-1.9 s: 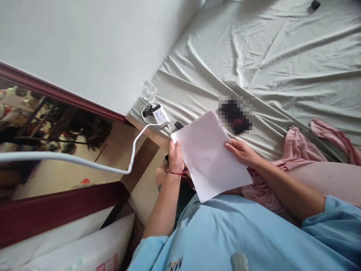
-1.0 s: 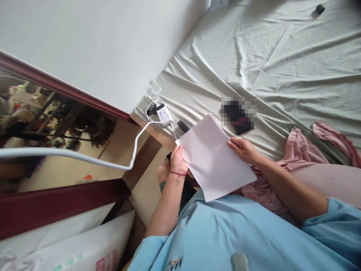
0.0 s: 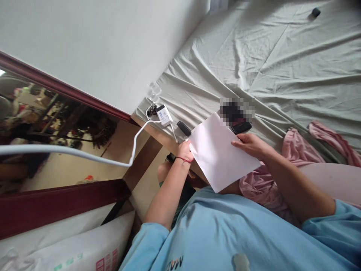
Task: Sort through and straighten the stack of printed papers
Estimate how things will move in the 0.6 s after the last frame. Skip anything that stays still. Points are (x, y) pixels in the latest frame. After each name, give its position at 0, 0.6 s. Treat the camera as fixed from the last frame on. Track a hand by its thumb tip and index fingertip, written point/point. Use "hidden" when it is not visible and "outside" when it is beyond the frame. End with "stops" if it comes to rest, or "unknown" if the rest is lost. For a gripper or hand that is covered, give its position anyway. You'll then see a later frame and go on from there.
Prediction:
left hand: (192, 140)/(192, 139) (182, 142)/(182, 136)
right hand: (231, 143)/(234, 147) (238, 140)/(240, 146)

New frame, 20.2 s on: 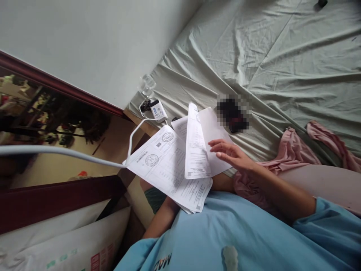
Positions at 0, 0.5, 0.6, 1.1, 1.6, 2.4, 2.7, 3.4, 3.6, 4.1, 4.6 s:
stack of white printed papers: (183, 160) (192, 159) (193, 159) (199, 158) (198, 152) (203, 157) (204, 157) (204, 157) (207, 157) (209, 157) (215, 161)
right hand: (217, 154)/(212, 154) (228, 139)/(228, 144) (227, 139)/(227, 145) (228, 135)/(227, 139) (220, 144)/(215, 141) (221, 144)/(216, 149) (226, 137)/(224, 142) (225, 137)/(217, 140) (220, 140)/(216, 144) (219, 143)/(222, 148) (224, 143)/(227, 149)

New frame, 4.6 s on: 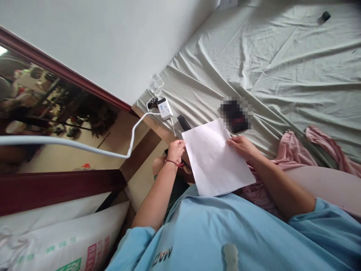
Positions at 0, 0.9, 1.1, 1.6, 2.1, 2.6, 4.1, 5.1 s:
stack of white printed papers: (216, 158) (219, 152) (219, 151) (218, 152) (218, 152) (219, 149) (206, 148) (201, 148)
left hand: (186, 142)/(185, 144) (188, 139)/(188, 140) (185, 137)/(186, 138) (187, 131)/(188, 124) (184, 131)/(187, 125) (180, 133)/(186, 124) (185, 149)/(186, 157) (188, 152)/(188, 150)
right hand: (225, 142)/(228, 148) (232, 138)/(232, 143) (233, 137)/(231, 142) (231, 138)/(231, 143) (231, 138)/(232, 144) (232, 135)/(232, 140) (224, 141)/(226, 143) (216, 157)/(214, 159)

